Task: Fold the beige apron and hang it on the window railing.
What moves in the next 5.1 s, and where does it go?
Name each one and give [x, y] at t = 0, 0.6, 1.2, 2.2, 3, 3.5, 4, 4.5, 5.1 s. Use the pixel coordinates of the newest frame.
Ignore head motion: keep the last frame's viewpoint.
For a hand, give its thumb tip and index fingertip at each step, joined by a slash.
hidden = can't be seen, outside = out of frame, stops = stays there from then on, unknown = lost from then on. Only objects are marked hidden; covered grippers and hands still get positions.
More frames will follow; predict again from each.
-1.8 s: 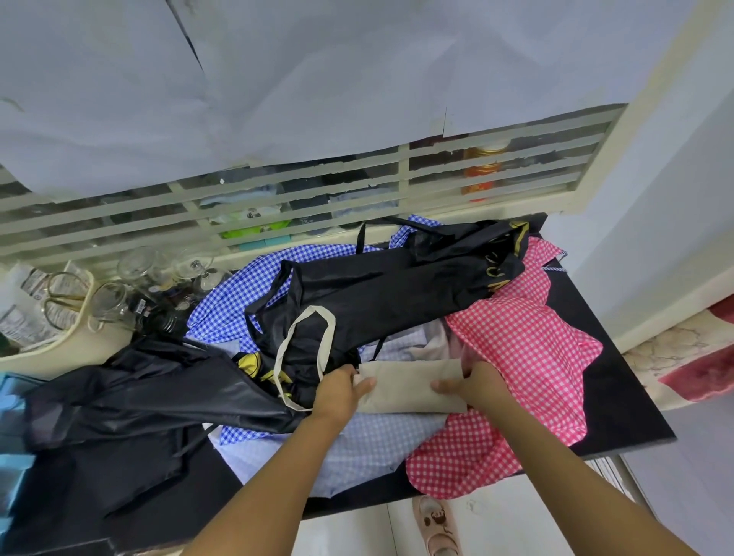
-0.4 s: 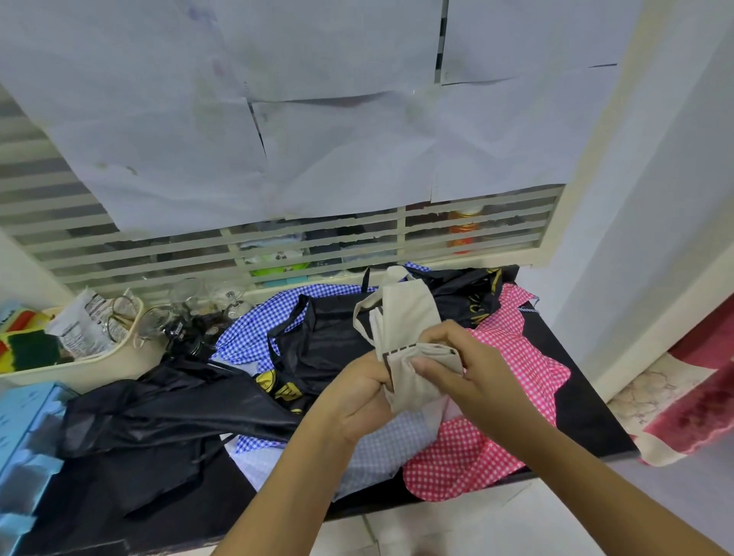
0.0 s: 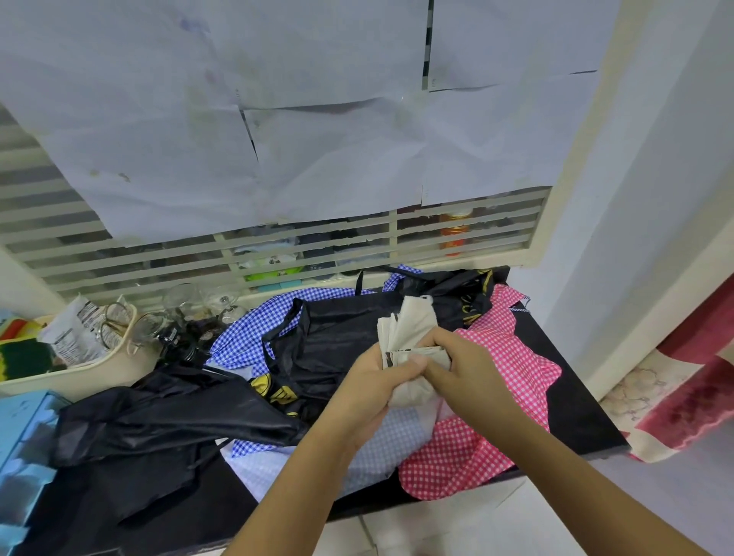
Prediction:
beige apron: [411, 350] [397, 339] [415, 351] [432, 352] [409, 385] [395, 381] [370, 332] [333, 311] [427, 347]
left hand: [424, 361]/[430, 340] [385, 368]/[410, 341] [407, 354]/[438, 352] [450, 348]/[454, 347] [409, 395]/[421, 375] [413, 376]/[415, 376] [363, 319]/[377, 322] [329, 301]/[336, 297] [428, 348]/[432, 338]
right hand: [411, 357]/[413, 364] [406, 386]/[397, 351] [411, 352]/[397, 341] [445, 317]/[448, 339] [443, 371]/[461, 388] [407, 373]/[411, 386] [424, 404]/[444, 407] [477, 280]/[436, 258] [440, 333]/[396, 330]

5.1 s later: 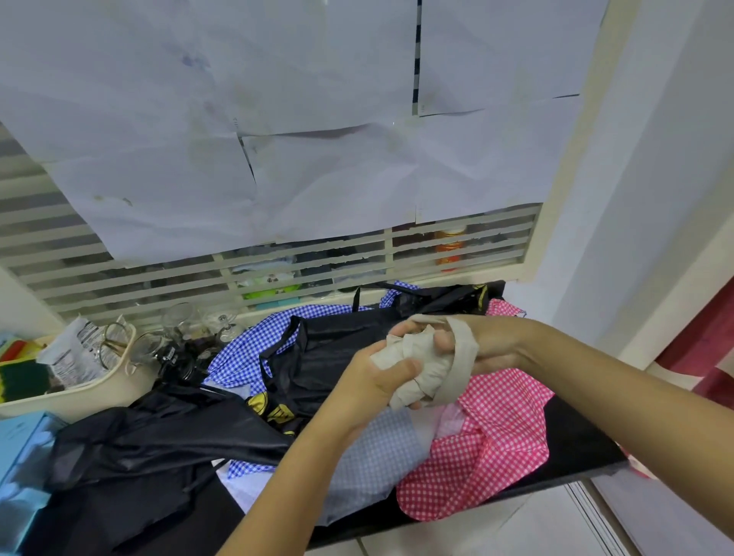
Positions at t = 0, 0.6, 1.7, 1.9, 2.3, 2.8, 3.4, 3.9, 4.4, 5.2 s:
beige apron: [419, 365] [409, 410] [379, 341] [408, 368] [413, 323] [419, 301] [379, 256] [331, 78] [268, 39] [174, 97]
left hand: [421, 366]/[424, 356] [412, 411]/[411, 413] [385, 344]/[378, 338] [416, 378]/[411, 363] [424, 340]/[406, 319] [423, 313]/[412, 299] [383, 274]/[361, 241] [335, 54]/[330, 58] [301, 58]/[265, 16] [176, 92]/[159, 67]
right hand: [428, 352]/[389, 348] [372, 345]/[379, 326] [419, 338]/[415, 330] [418, 366]/[407, 354] [426, 325]/[415, 303] [426, 272]/[440, 291] [368, 227]/[336, 224] [325, 8]/[322, 19] [293, 16]/[270, 3] [178, 41]/[161, 36]

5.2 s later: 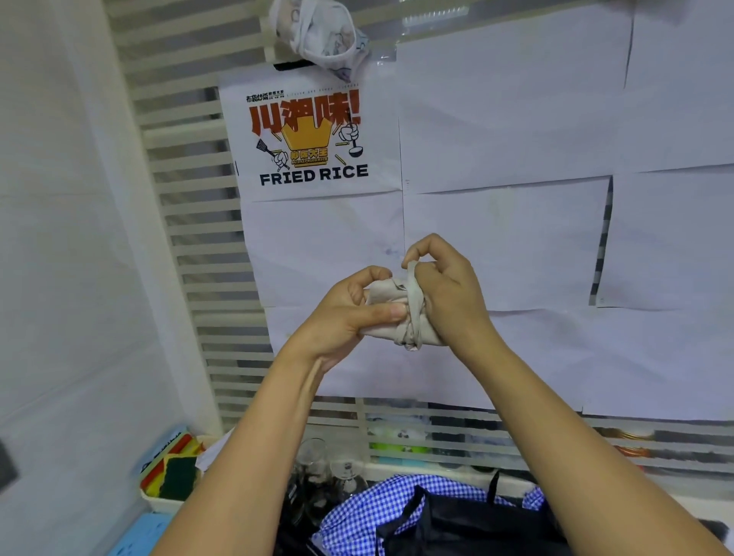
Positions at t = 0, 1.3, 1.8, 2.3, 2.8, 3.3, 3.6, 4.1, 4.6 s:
beige apron: [405, 313] outside outside outside outside outside outside outside outside
rolled white patterned apron: [320, 32] [312, 32] [323, 25] [311, 30] [285, 22] [299, 17] [286, 18] stops
left hand: [412, 315]/[398, 289] outside [320, 57]/[304, 4] [307, 67]/[305, 22] [303, 42]/outside outside [324, 5]/outside [313, 16]/outside [290, 27]/outside
right hand: [418, 274]/[407, 271] outside outside outside outside outside outside outside outside

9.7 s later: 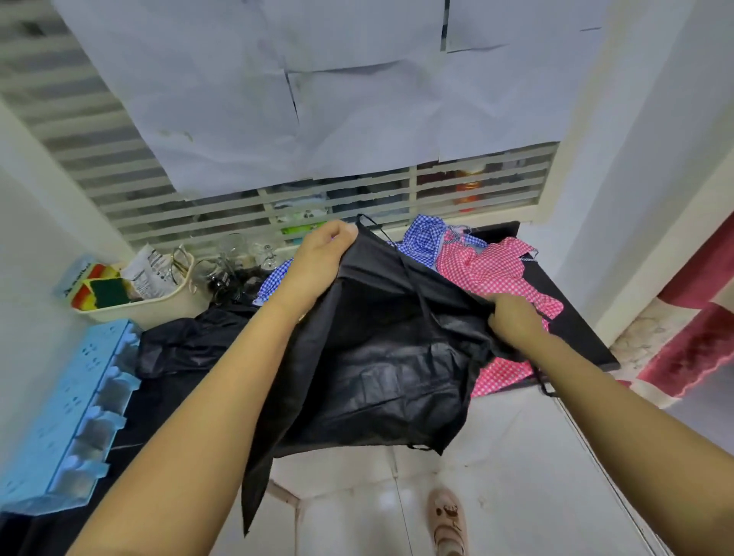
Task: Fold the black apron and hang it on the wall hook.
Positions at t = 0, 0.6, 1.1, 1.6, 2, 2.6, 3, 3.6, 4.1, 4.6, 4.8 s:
black apron with yellow cutlery print: [373, 350] [470, 427] [468, 406] [360, 386] [381, 333] [389, 339] [388, 321] [414, 326] [408, 340] [338, 349] [344, 351]
left hand: [355, 225]/[356, 248] [428, 348]/[415, 310] [378, 307]/[389, 323] [353, 282]/[354, 298] [339, 205]/[350, 225] [341, 285]/[338, 298] [332, 240]/[333, 256] [370, 321]/[351, 320] [342, 352]/[327, 329] [207, 321]/[183, 321] [273, 346]/[265, 328]
right hand: [497, 316]/[483, 306] [445, 341]/[443, 334] [536, 301]/[537, 302] [556, 218]/[552, 227] [498, 57]/[492, 51] [420, 294]/[438, 296] [424, 253]/[435, 257] [400, 230]/[417, 226] [414, 334]/[429, 311] [414, 360]/[423, 319] [416, 360]/[423, 321]

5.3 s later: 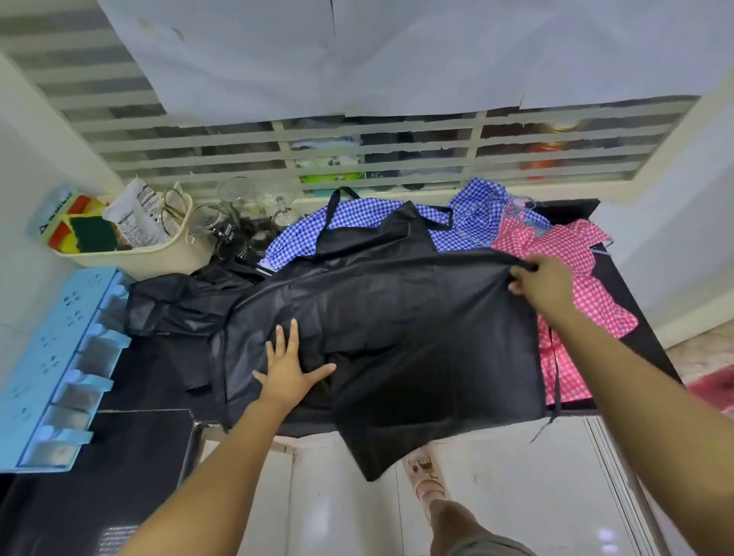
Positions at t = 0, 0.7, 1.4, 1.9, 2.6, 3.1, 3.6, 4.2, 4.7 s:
black apron with yellow cutlery print: [384, 338] [409, 320] [394, 322] [389, 345] [365, 396] [386, 435] [400, 363] [410, 305] [394, 317]
left hand: [334, 366]/[293, 320] [344, 326]/[308, 276] [312, 388]/[294, 370] [328, 451]/[380, 462] [222, 519]/[236, 499] [120, 520]/[121, 509] [71, 337]/[84, 327] [282, 228]/[278, 224] [310, 380]/[320, 319]
right hand: [516, 273]/[514, 279] [466, 254]/[464, 224] [442, 448]/[439, 467] [469, 463]/[442, 439] [523, 532]/[531, 515] outside/[651, 493] [703, 345]/[695, 322] [540, 235]/[517, 233] [442, 385]/[417, 337]

